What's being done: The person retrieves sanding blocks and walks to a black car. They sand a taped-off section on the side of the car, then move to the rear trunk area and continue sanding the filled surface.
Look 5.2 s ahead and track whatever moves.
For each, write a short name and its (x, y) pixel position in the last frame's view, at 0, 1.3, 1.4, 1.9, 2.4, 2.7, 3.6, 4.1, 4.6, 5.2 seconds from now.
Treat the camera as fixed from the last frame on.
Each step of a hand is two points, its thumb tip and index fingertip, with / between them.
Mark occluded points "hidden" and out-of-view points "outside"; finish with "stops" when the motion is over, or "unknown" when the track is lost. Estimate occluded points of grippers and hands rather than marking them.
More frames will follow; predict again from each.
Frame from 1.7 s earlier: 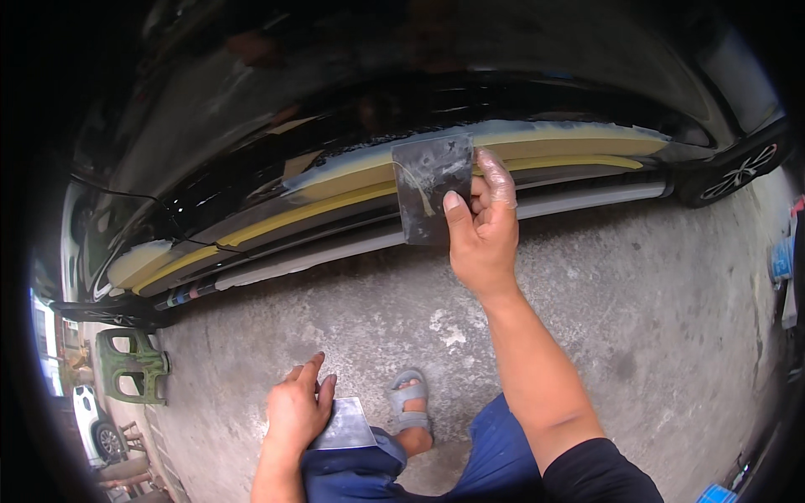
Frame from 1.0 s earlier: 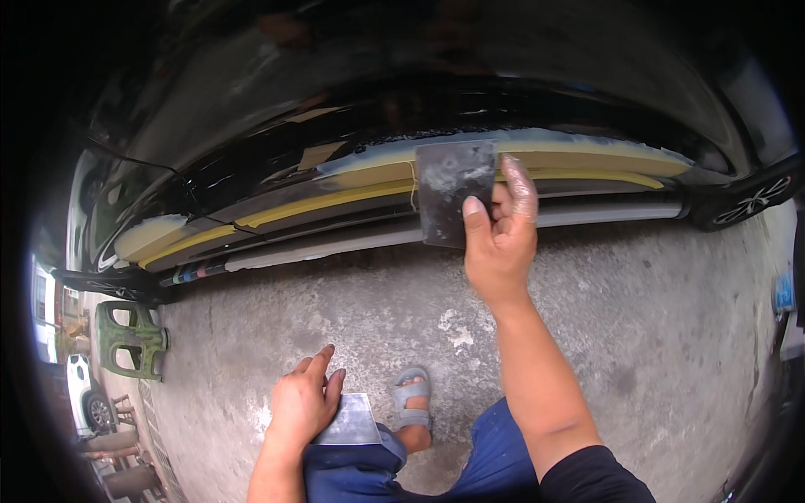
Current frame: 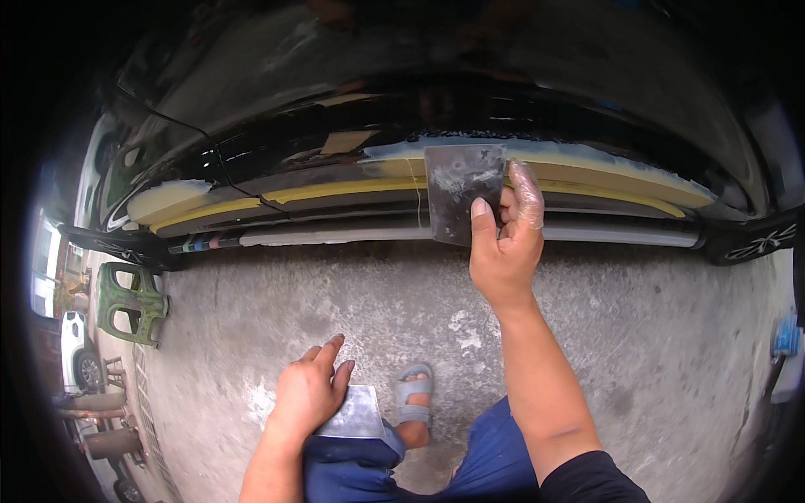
dark filler-smeared scraper blade: (464, 195) (356, 236) (372, 271) (380, 345) (357, 348) (351, 351) (362, 349) (356, 356) stops
plain steel scraper blade: (350, 412) (349, 412) (346, 408) (333, 409) (324, 398) (321, 395) (328, 388) (326, 392) stops
left hand: (349, 366)/(339, 340) (342, 363)/(339, 347) (334, 353)/(331, 344) (335, 345)/(334, 349) (313, 339)/(314, 343) (314, 339)/(313, 343) (330, 332)/(326, 336) (325, 341)/(323, 344) stops
right hand: (470, 206)/(495, 167) (385, 252)/(389, 202) (394, 283)/(394, 232) (398, 346)/(382, 296) (487, 200)/(542, 161) (363, 252)/(341, 205) (561, 191)/(619, 167) (590, 195)/(639, 171) (383, 230)/(436, 177) (354, 218)/(415, 168)

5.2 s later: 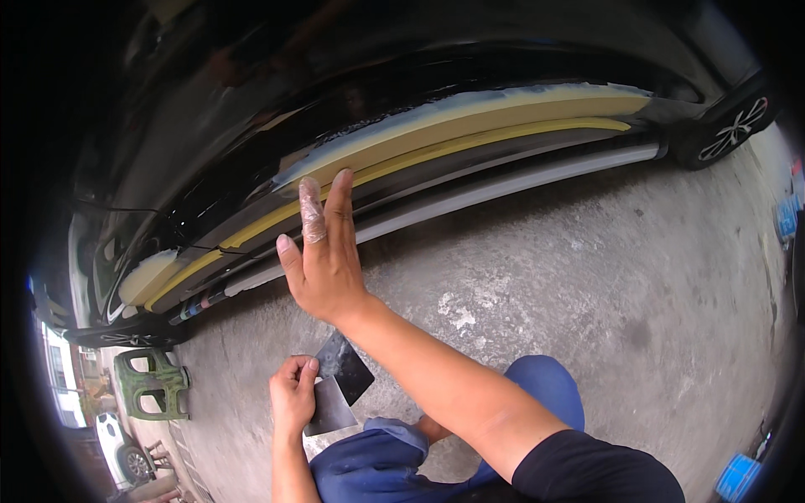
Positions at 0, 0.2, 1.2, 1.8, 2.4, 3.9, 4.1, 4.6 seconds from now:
dark filler-smeared scraper blade: (343, 367) (343, 377) (343, 368) (354, 358) (360, 355) (505, 170) (491, 170) (484, 170)
plain steel scraper blade: (328, 407) (327, 406) (325, 407) (333, 397) (338, 393) stops
left hand: (312, 362)/(312, 365) (313, 362)/(312, 364) (313, 360)/(312, 364) (323, 348)/(322, 352) (329, 342)/(328, 346) (337, 335)/(336, 337) stops
right hand: (287, 240)/(317, 179) (255, 262)/(277, 199) (380, 198)/(430, 151) (404, 219)/(434, 175) (469, 195)/(477, 167) (514, 164)/(535, 137) (505, 165)/(527, 137) (494, 167)/(517, 136)

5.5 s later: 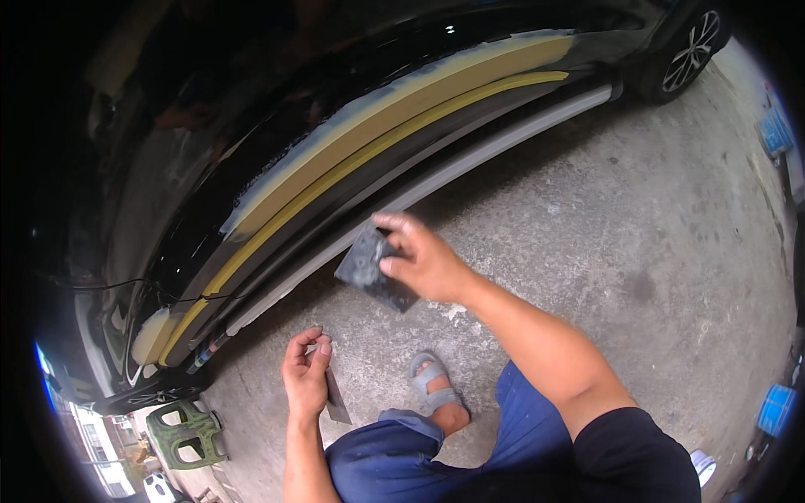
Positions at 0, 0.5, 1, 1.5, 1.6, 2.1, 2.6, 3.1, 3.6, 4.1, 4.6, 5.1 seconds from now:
dark filler-smeared scraper blade: (379, 268) (385, 321) (435, 273) (444, 268) (442, 271) (424, 317) (427, 302) (424, 332) (425, 326) (422, 324) (467, 254) (491, 281)
plain steel scraper blade: (335, 396) (337, 383) (357, 359) (375, 362) (371, 363) (376, 366) (375, 366) (374, 365) (372, 355) (369, 345) (377, 344) (422, 311)
left hand: (324, 345)/(316, 331) (332, 327)/(340, 329) (352, 309)/(348, 292) (362, 312)/(362, 308) (364, 317)/(364, 311) (373, 318)/(367, 302) (381, 318)/(380, 323) (384, 314)/(380, 304) (382, 306)/(384, 310) (378, 293)/(379, 303) (384, 292)/(387, 309) (416, 306)/(422, 297)
right hand: (385, 265)/(376, 222) (387, 313)/(373, 267) (441, 264)/(442, 220) (451, 262)/(451, 221) (449, 263)/(446, 223) (418, 312)/(398, 274) (416, 295)/(403, 258) (415, 326)/(391, 289) (442, 264)/(435, 243) (422, 315)/(406, 283) (477, 245)/(485, 209) (498, 268)/(514, 234)

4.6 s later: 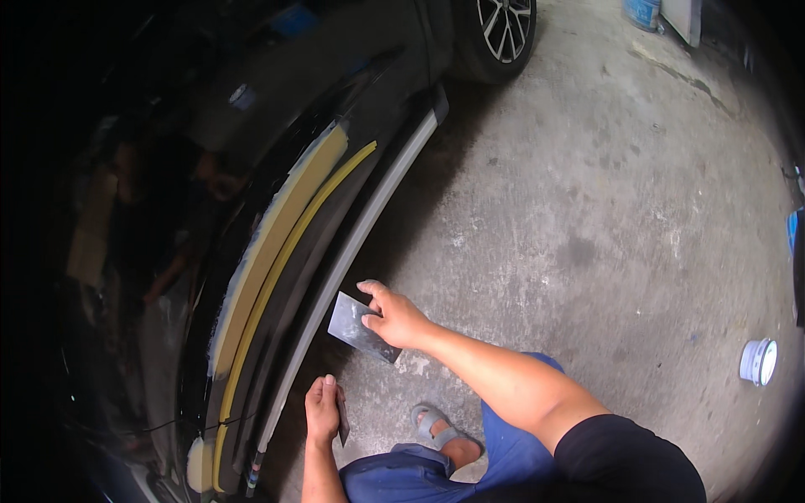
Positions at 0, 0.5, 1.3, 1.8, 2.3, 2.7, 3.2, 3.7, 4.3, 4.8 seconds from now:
dark filler-smeared scraper blade: (365, 327) (390, 339) outside (537, 478) (562, 384) (521, 399) (497, 389) (498, 390) (504, 390) (503, 378)
plain steel scraper blade: (342, 415) (364, 380) (377, 500) (388, 442) (558, 418) (514, 419) (490, 408) (490, 409) (496, 408) (493, 396)
left hand: (329, 377)/(340, 388) (357, 378)/(360, 370) (359, 501)/(352, 480) (368, 442)/(363, 410) (482, 381)/(473, 351) (338, 153)/(363, 127) (341, 137)/(365, 106) (354, 128)/(378, 98) (389, 84)/(408, 58) (378, 52)/(401, 28)
right hand: (366, 318)/(364, 288) (388, 327)/(394, 294) outside/(453, 493) (554, 489)/(599, 421) (575, 416)/(614, 357) (529, 419)/(558, 387) (506, 410)/(535, 384) (506, 410)/(537, 384) (512, 410)/(541, 382) (511, 402)/(543, 375)

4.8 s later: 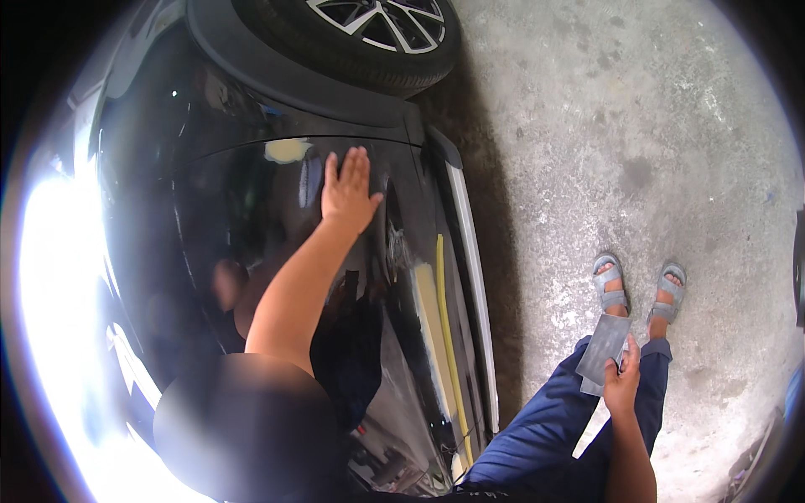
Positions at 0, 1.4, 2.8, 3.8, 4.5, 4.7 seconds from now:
dark filler-smeared scraper blade: (604, 348) (605, 347) (625, 365) (663, 376) hidden hidden
plain steel scraper blade: (600, 363) (601, 363) (621, 383) (671, 398) hidden hidden
left hand: (379, 196)/(368, 159) (303, 171)/(266, 138) (440, 353)/(434, 319) (511, 472)/(514, 467) (617, 498)/(620, 495) outside/(633, 500)
right hand: (612, 363)/(630, 334) (612, 360)/(631, 332) (633, 378)/(652, 349) (682, 390)/(689, 337) unknown

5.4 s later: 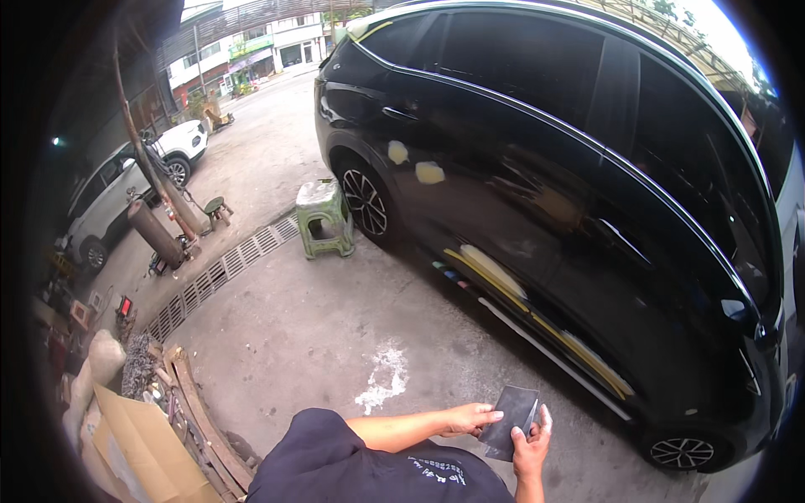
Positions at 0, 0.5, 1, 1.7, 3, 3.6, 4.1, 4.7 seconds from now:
dark filler-smeared scraper blade: (511, 419) (461, 378) (429, 416) outside (303, 293) (282, 246) (307, 260) (324, 195)
plain steel scraper blade: (506, 433) (410, 366) (416, 349) (429, 453) (287, 288) (280, 248) (307, 261) (322, 196)
left hand: (497, 414)/(502, 419) (410, 373)/(419, 365) (413, 353)/(422, 348) (425, 458)/(437, 448) (279, 286)/(285, 286) (265, 247)/(269, 252) (262, 306)/(261, 311) (251, 239)/(249, 243)
right hand: (515, 430)/(542, 406) (470, 376)/(494, 356) (441, 425)/(442, 407) outside/(493, 494) (306, 287)/(320, 276) (284, 243)/(289, 231) (306, 254)/(317, 251) (324, 191)/(335, 188)

